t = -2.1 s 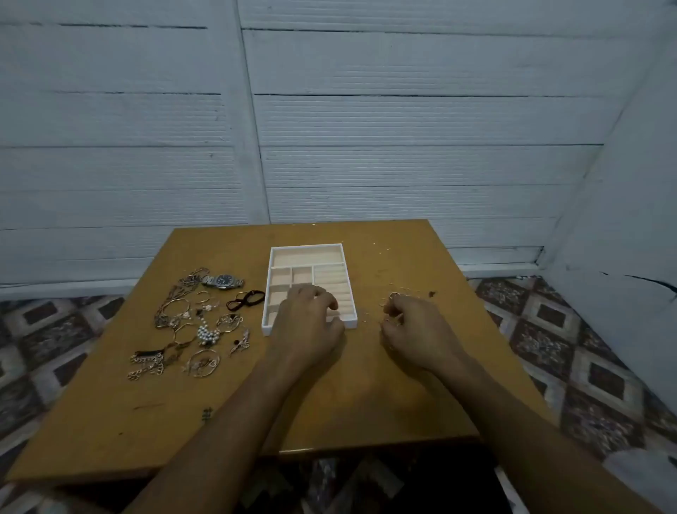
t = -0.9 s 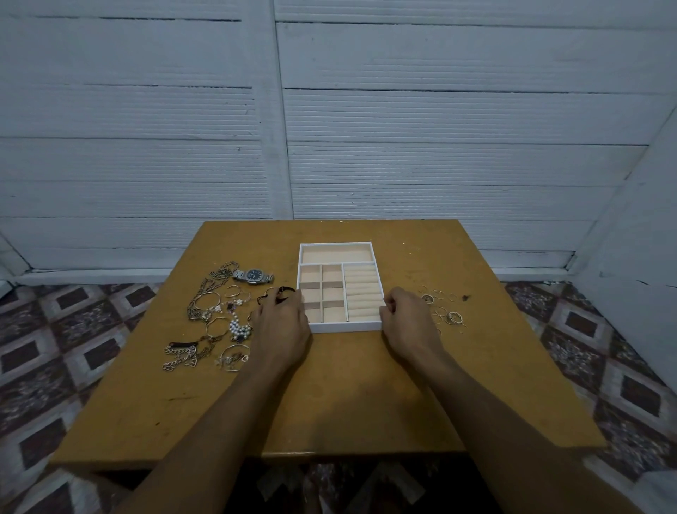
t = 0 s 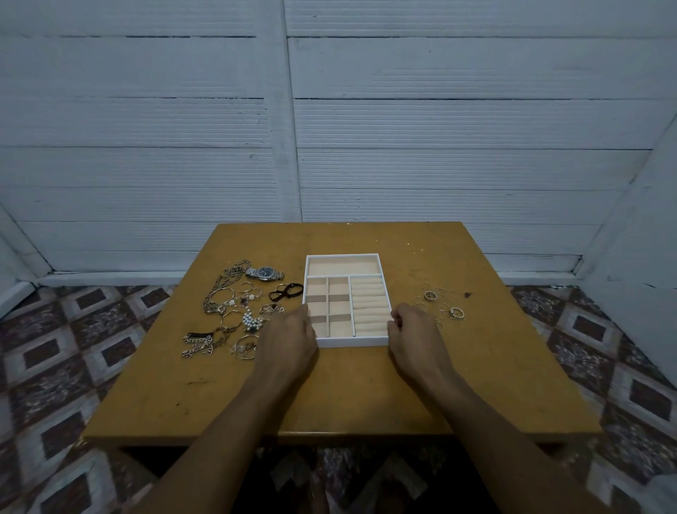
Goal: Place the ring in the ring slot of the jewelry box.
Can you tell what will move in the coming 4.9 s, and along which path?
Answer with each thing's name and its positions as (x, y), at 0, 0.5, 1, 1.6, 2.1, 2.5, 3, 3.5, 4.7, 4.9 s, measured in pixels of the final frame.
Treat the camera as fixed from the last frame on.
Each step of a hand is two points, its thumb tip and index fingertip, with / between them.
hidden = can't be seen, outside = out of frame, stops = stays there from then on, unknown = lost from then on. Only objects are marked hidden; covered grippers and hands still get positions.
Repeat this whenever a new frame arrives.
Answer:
white jewelry box with beige compartments: (347, 298) (347, 310) (346, 319) stops
left hand: (306, 317)/(310, 316) (306, 329)/(307, 325) (303, 339)/(306, 335) (303, 342)/(305, 326) (374, 319)/(374, 303) (412, 318)/(407, 310) (424, 322)/(416, 312) (422, 322)/(421, 317) (372, 279)/(369, 278) (361, 288)/(359, 286)
right hand: (394, 317)/(392, 319) (397, 331)/(394, 334) (397, 340)/(392, 340) (397, 344)/(393, 344) (403, 340)/(401, 345) (428, 329)/(424, 328) (429, 339)/(431, 338) (432, 341)/(436, 337) (403, 294)/(399, 293) (390, 290)/(386, 289)

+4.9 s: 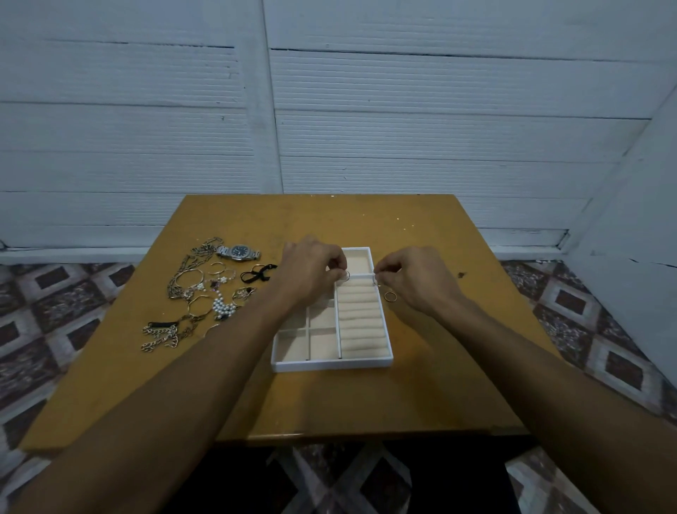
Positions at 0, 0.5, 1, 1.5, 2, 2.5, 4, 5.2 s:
thin metal ring: (377, 280) (370, 281) (365, 282) (359, 281) (353, 282) (354, 283) hidden (358, 284)
left hand: (347, 270)/(344, 267) (345, 276)/(345, 277) (331, 285)/(349, 276) (328, 284)/(347, 273) (332, 285)/(334, 265) (330, 293)/(331, 274) (381, 296)/(383, 284) (350, 298)/(337, 291)
right hand: (380, 272)/(375, 270) (370, 275)/(366, 274) (368, 274)/(364, 274) (365, 272)/(360, 273) (359, 276)/(354, 277) (363, 278)/(357, 279) (443, 307)/(437, 298) (428, 305)/(431, 304)

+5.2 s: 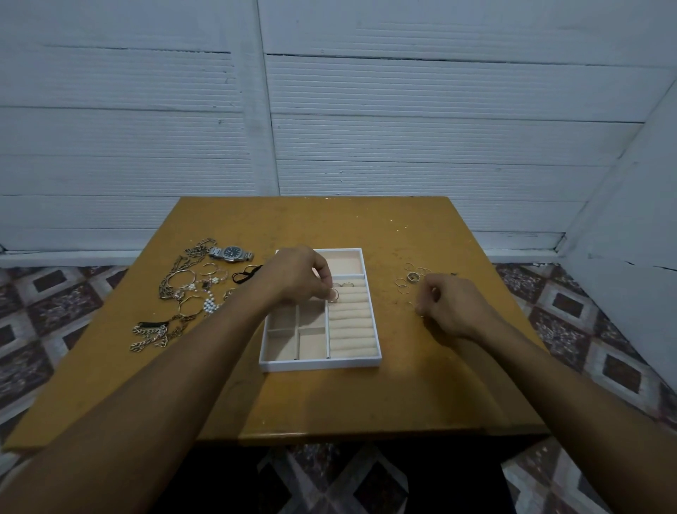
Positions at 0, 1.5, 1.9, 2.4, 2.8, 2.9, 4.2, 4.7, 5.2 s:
left hand: (340, 298)/(327, 291) (331, 283)/(323, 284) (331, 286)/(325, 284) (320, 283)/(324, 285) (333, 283)/(334, 282) (333, 283)/(335, 281) (337, 295)/(349, 279) (412, 305)/(403, 291) (408, 305)/(403, 294)
right hand: (418, 305)/(421, 304) (365, 274)/(361, 278) (364, 276)/(361, 279) (365, 280)/(358, 277) (376, 276)/(368, 265) (384, 278)/(375, 268) (431, 280)/(422, 272) (456, 287)/(449, 279) (446, 302)/(454, 296)

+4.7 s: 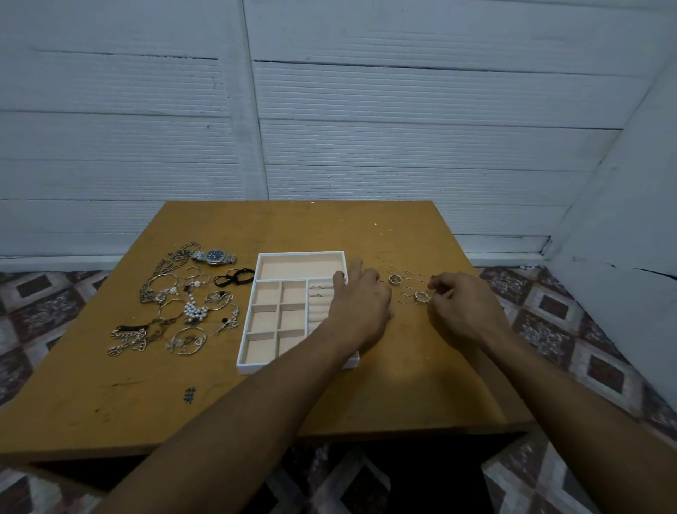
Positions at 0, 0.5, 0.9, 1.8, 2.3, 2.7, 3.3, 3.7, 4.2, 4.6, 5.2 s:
thin metal ring: hidden hidden hidden hidden hidden (403, 302) (343, 291) (337, 292) (339, 296) hidden hidden
left hand: (392, 307)/(384, 294) (389, 307)/(384, 296) (389, 304)/(394, 300) (325, 284)/(325, 285) (331, 284)/(334, 283) (314, 299)/(332, 287) (295, 293)/(297, 283) (293, 301)/(293, 289) (306, 301)/(307, 289) (352, 288)/(352, 279) (371, 286)/(379, 279)
right hand: (435, 289)/(429, 281) (425, 304)/(434, 298) (422, 303)/(430, 301) (425, 307)/(430, 309) (427, 306)/(427, 308) (412, 295)/(403, 298) (346, 284)/(340, 287) (341, 286)/(336, 288) (352, 294)/(340, 288) (383, 287)/(377, 278) (395, 290)/(397, 288)

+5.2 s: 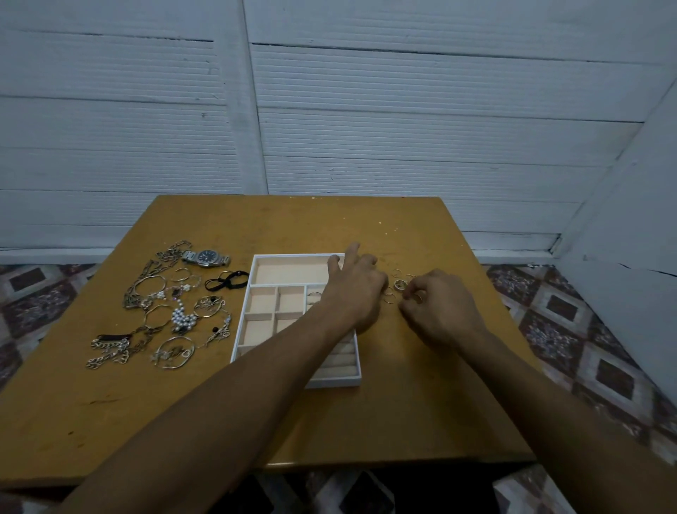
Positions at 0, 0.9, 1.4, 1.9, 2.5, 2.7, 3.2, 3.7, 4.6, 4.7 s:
thin metal ring: hidden hidden (351, 290) (318, 291) (313, 307) (316, 307) (318, 307) hidden hidden hidden
thin metal ring: hidden hidden hidden hidden hidden hidden (360, 306) (340, 306) (326, 307) (325, 308)
left hand: (375, 292)/(383, 284) (388, 298)/(380, 290) (356, 292)/(346, 285) (317, 296)/(309, 288) (310, 301)/(311, 297) (316, 297)/(317, 294) (315, 302)/(319, 298) (302, 328)/(321, 303) (293, 316)/(305, 307) (293, 317)/(305, 309)
right hand: (401, 297)/(403, 295) (400, 290)/(398, 279) (388, 291)/(389, 285) (387, 292)/(390, 292) (381, 294)/(376, 298) (369, 293)/(364, 298) (362, 296)/(357, 302) (343, 296)/(339, 301) (329, 307)/(324, 307) (329, 306)/(326, 309)

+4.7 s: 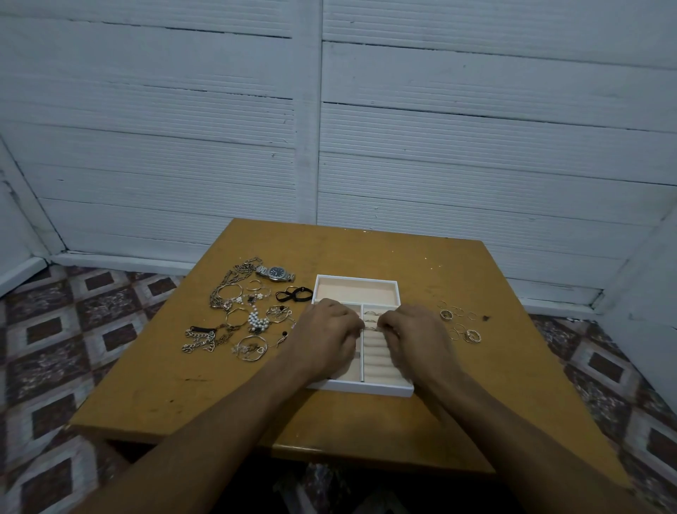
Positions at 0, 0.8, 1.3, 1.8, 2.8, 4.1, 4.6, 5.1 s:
left hand: (355, 328)/(364, 324) (357, 331)/(364, 327) (371, 327)/(379, 321) (449, 331)/(437, 323) (457, 329)/(448, 319) (376, 322)/(375, 315) (370, 326)/(370, 323) (373, 326)/(372, 325)
right hand: (385, 324)/(381, 326) (386, 323)/(375, 323) (409, 321)/(394, 309) (481, 329)/(475, 327) (482, 330)/(476, 324) (434, 314)/(427, 316) (404, 315)/(395, 316) (397, 321)/(391, 323)

